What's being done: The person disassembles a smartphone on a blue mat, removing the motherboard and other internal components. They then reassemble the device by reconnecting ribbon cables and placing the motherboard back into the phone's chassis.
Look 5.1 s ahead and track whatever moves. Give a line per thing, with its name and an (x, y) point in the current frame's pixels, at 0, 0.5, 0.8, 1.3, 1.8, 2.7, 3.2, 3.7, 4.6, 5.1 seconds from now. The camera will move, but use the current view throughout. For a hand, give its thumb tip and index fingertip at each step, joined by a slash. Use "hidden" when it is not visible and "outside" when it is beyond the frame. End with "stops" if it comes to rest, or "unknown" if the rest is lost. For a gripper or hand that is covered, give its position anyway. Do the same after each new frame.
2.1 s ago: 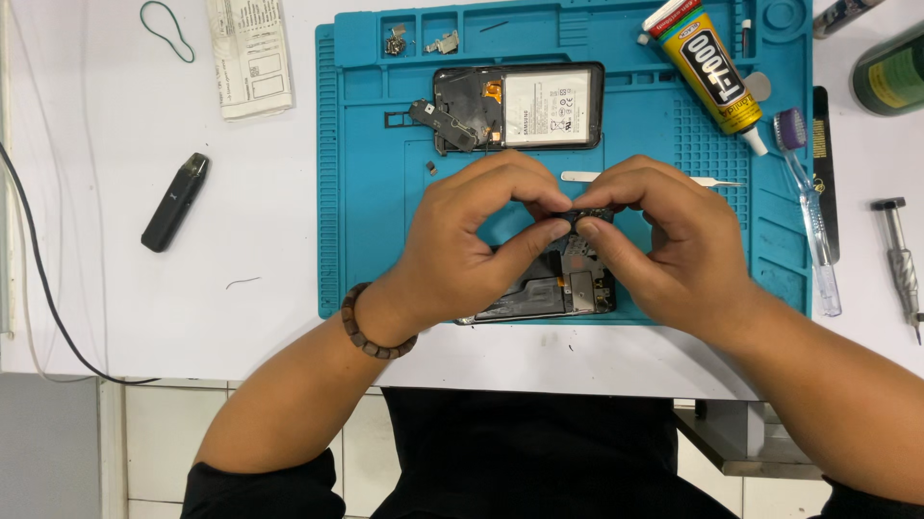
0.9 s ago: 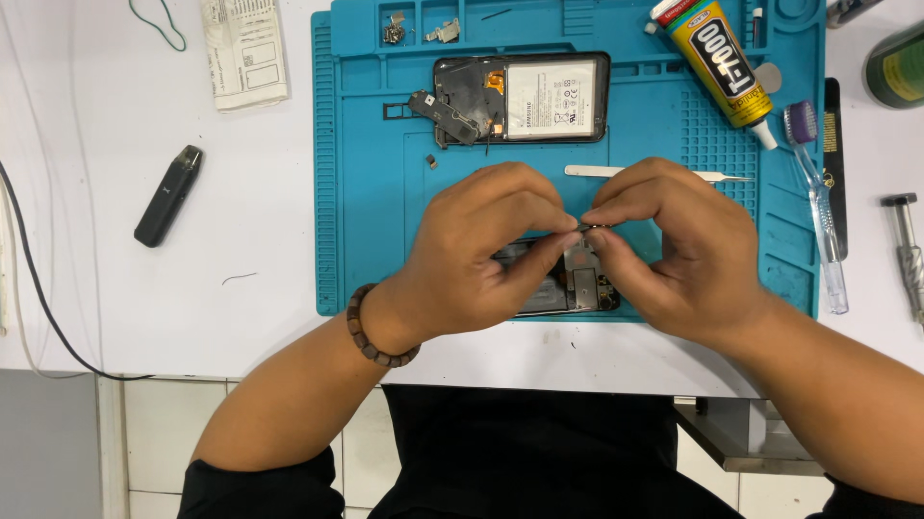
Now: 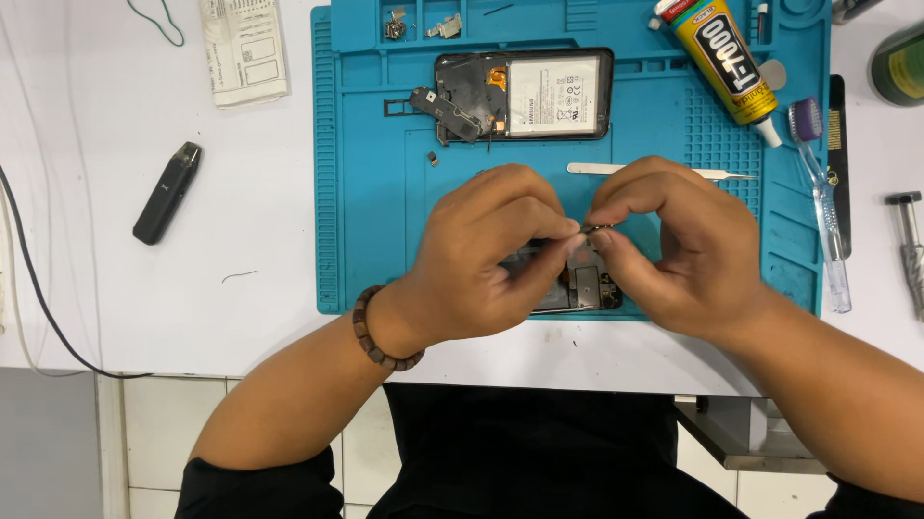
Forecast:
green phone motherboard: (595, 228) (600, 218) (600, 220) (593, 210) (588, 211) (649, 132) (644, 135) (637, 143) (602, 197) (610, 185)
tiny camera module: (432, 157) (432, 157) (432, 157) (432, 157) (432, 157) (432, 157) hidden hidden (567, 200) (563, 196)
left hand: (577, 233)/(570, 240) (578, 225)/(562, 231) (578, 229)/(565, 236) (570, 219)/(561, 224) (571, 220)/(565, 214) (417, 124)/(440, 78) (425, 166)/(422, 164) (493, 171)/(483, 180) (564, 207)/(560, 205) (558, 197)/(556, 194)
right hand: (597, 224)/(602, 222) (596, 218)/(604, 213) (598, 220)/(603, 218) (593, 217)/(594, 201) (592, 217)/(586, 205) (666, 136)/(680, 104) (661, 141)/(675, 107) (650, 151)/(659, 117) (609, 212)/(625, 182) (621, 193)/(630, 171)

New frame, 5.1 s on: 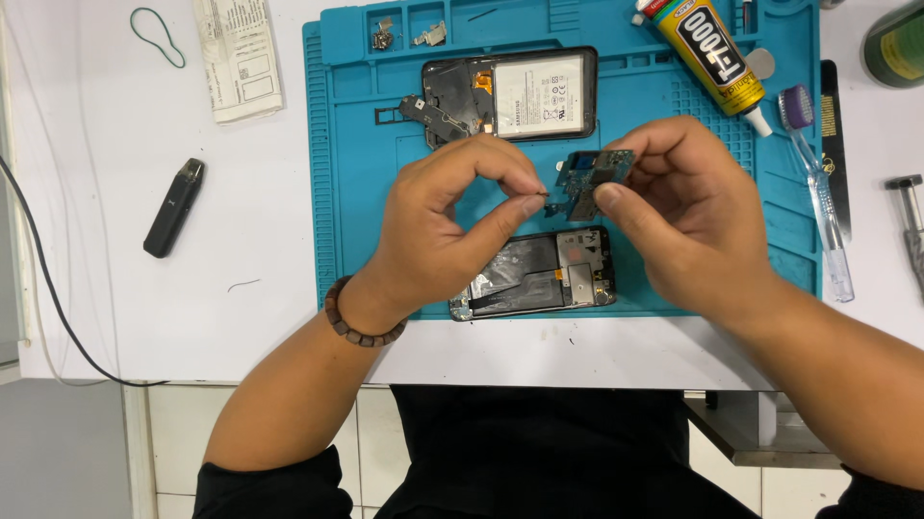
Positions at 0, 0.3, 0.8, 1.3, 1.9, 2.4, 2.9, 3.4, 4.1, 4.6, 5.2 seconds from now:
green phone motherboard: (593, 182) (591, 180) (591, 177) (577, 194) (580, 195) (580, 183) (584, 183) (584, 185) (587, 206) (594, 176) (585, 177)
tiny camera module: (544, 195) (537, 188) (537, 188) (527, 189) (538, 203) (533, 198) (538, 203) (538, 204) (539, 207) (535, 197) (546, 195)
left hand: (538, 196)/(535, 193) (532, 192)/(529, 190) (529, 189)/(525, 190) (525, 195)/(517, 192) (538, 210)/(527, 210) (533, 202)/(521, 209) (537, 202)/(530, 216) (536, 203)/(529, 218) (542, 216)/(528, 220) (536, 204)/(527, 195) (533, 197)/(541, 206)
right hand: (604, 189)/(612, 167) (602, 188)/(610, 166) (605, 186)/(613, 164) (608, 196)/(596, 217) (606, 194)/(593, 228) (639, 192)/(660, 146) (617, 209)/(626, 138) (617, 201)/(630, 139) (628, 189)/(601, 193) (596, 199)/(618, 193) (593, 202)/(605, 185)

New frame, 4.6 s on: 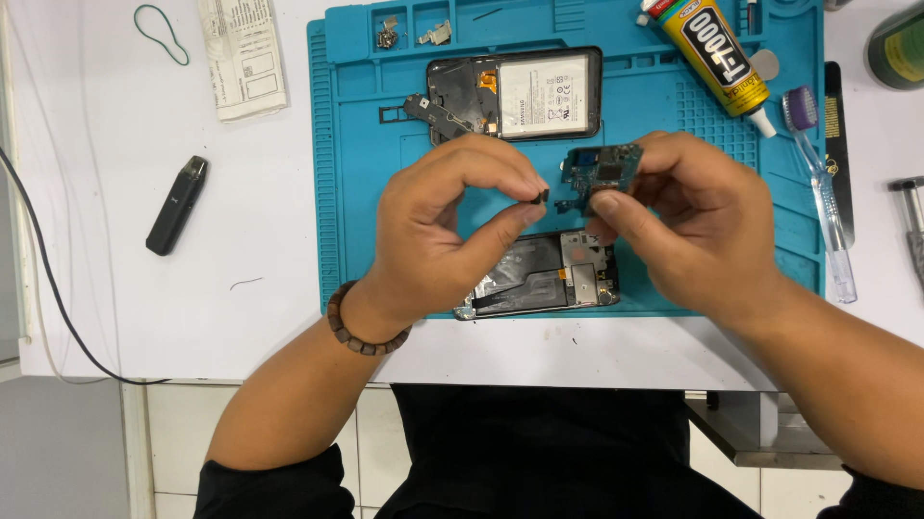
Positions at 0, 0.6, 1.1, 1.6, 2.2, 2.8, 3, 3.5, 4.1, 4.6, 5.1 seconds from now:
green phone motherboard: (599, 176) (589, 177) (587, 179) (588, 184) (590, 190) (597, 198) (596, 203) (599, 221) (605, 210) (594, 190) (622, 159)
left hand: (541, 203)/(534, 194) (539, 196)/(546, 205) (544, 197)/(545, 203) (547, 199)/(553, 204) (554, 209)/(559, 209) (564, 230)/(560, 213) (561, 225)/(553, 217) (565, 236)/(558, 221) (566, 236)/(561, 232) (534, 186)/(547, 182) (412, 115)/(408, 87)
right hand: (601, 199)/(622, 193) (598, 202)/(609, 185) (598, 202)/(603, 179) (598, 205)/(590, 190) (583, 217)/(586, 203) (582, 217)/(588, 210) (580, 220)/(586, 207) (585, 227)/(590, 217) (588, 225)/(587, 209) (607, 201)/(578, 192) (626, 168)/(612, 160)

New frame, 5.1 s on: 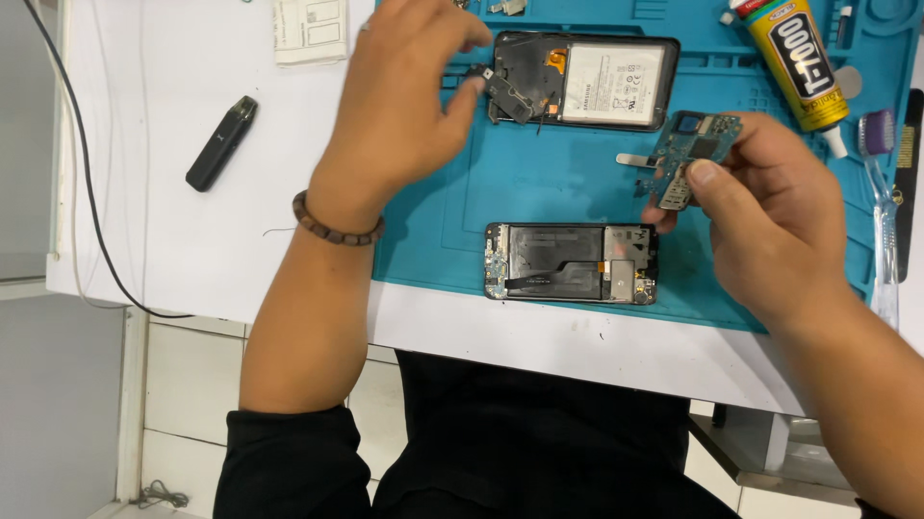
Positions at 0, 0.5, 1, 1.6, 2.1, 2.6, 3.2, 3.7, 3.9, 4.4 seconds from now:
green phone motherboard: (690, 156) (686, 147) (691, 146) (606, 172) (586, 172) stops
black speaker module: (505, 95) (505, 99) (451, 25) hidden hidden hidden hidden hidden hidden (441, 44)
flat black cover sheet: (524, 66) (524, 66) (524, 66) (524, 66) (523, 76) (515, 85) (508, 74) (508, 66) (508, 62) hidden
left hand: (478, 81)/(482, 51) (482, 106)/(507, 68) (420, 41)/(439, 21) (527, 91)/(520, 30) (529, 101)/(518, 35) (500, 57)/(496, 55) (488, 33)/(492, 32) (494, 40)/(508, 14) (490, 38)/(507, 11) (393, 1)/(403, 5)
right hand: (694, 165)/(679, 155) (681, 167)/(681, 138) (684, 165)/(686, 138) (620, 190)/(616, 149) (615, 188)/(601, 151) (618, 188)/(604, 151) (610, 191)/(598, 150) stops

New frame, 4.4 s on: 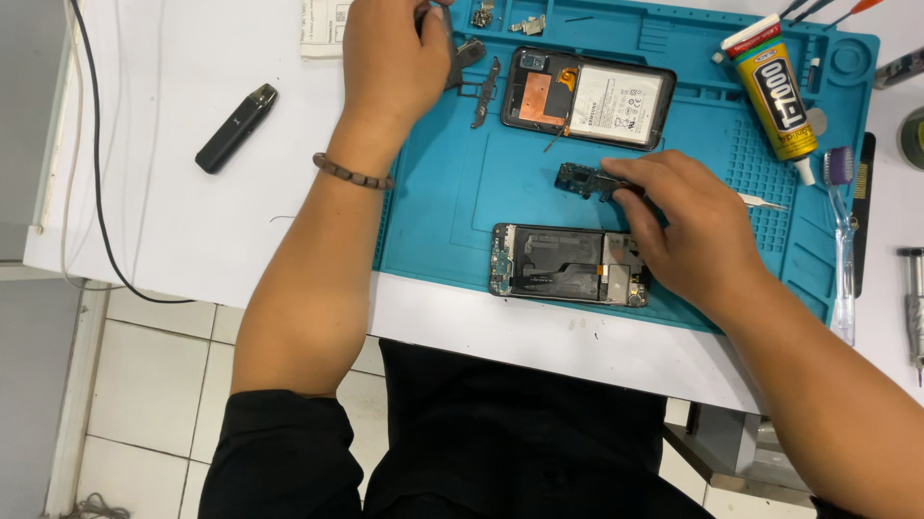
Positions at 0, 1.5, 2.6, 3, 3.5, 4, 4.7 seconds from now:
green phone motherboard: (592, 182) (699, 125) (707, 124) stops
thin small flex strip: (552, 143) hidden (628, 179) (629, 179) (619, 187) (656, 226) (711, 284)
left hand: (431, 8)/(440, 13) (552, 138)/(539, 140) (613, 190)/(591, 190) (613, 190)/(590, 191) (610, 192)/(587, 192) (575, 309)/(576, 239) (575, 309)/(579, 236)
right hand: (619, 195)/(607, 162) (719, 123)/(731, 101) (639, 173)/(652, 182) (635, 193)/(649, 174) (630, 188)/(648, 188) (651, 224)/(663, 221) (750, 287)/(748, 279)

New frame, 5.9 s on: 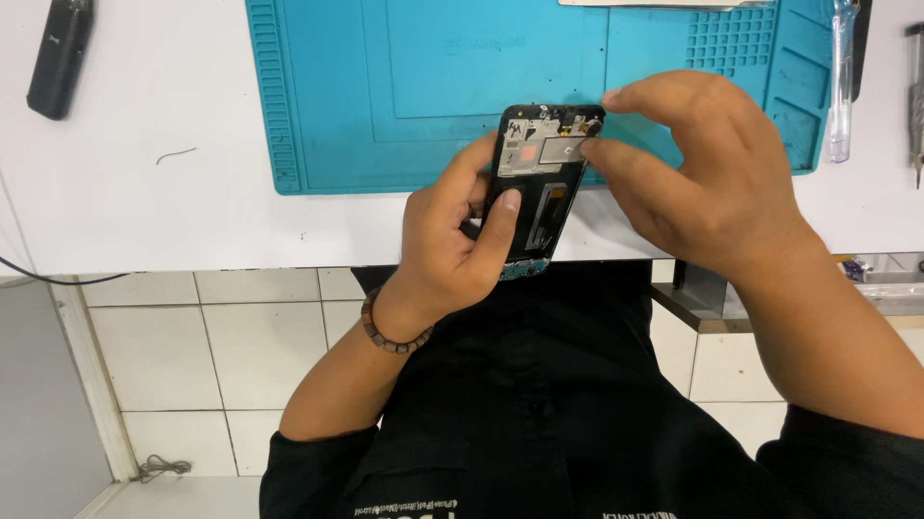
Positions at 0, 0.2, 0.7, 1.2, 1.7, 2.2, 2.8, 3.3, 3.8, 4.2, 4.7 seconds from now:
left hand: (512, 194)/(514, 134) (516, 196)/(518, 136) (515, 196)/(517, 136) (512, 194)/(515, 131) (512, 204)/(500, 138) (515, 213)/(497, 145) stops
right hand: (596, 147)/(594, 140) (596, 135)/(606, 138) (619, 137)/(618, 123) (612, 159)/(629, 128) (680, 219)/(710, 149) (666, 231)/(698, 154) (661, 236)/(696, 155) (661, 239)/(697, 155) (648, 235)/(682, 153) (639, 240)/(679, 152) (652, 200)/(681, 115)

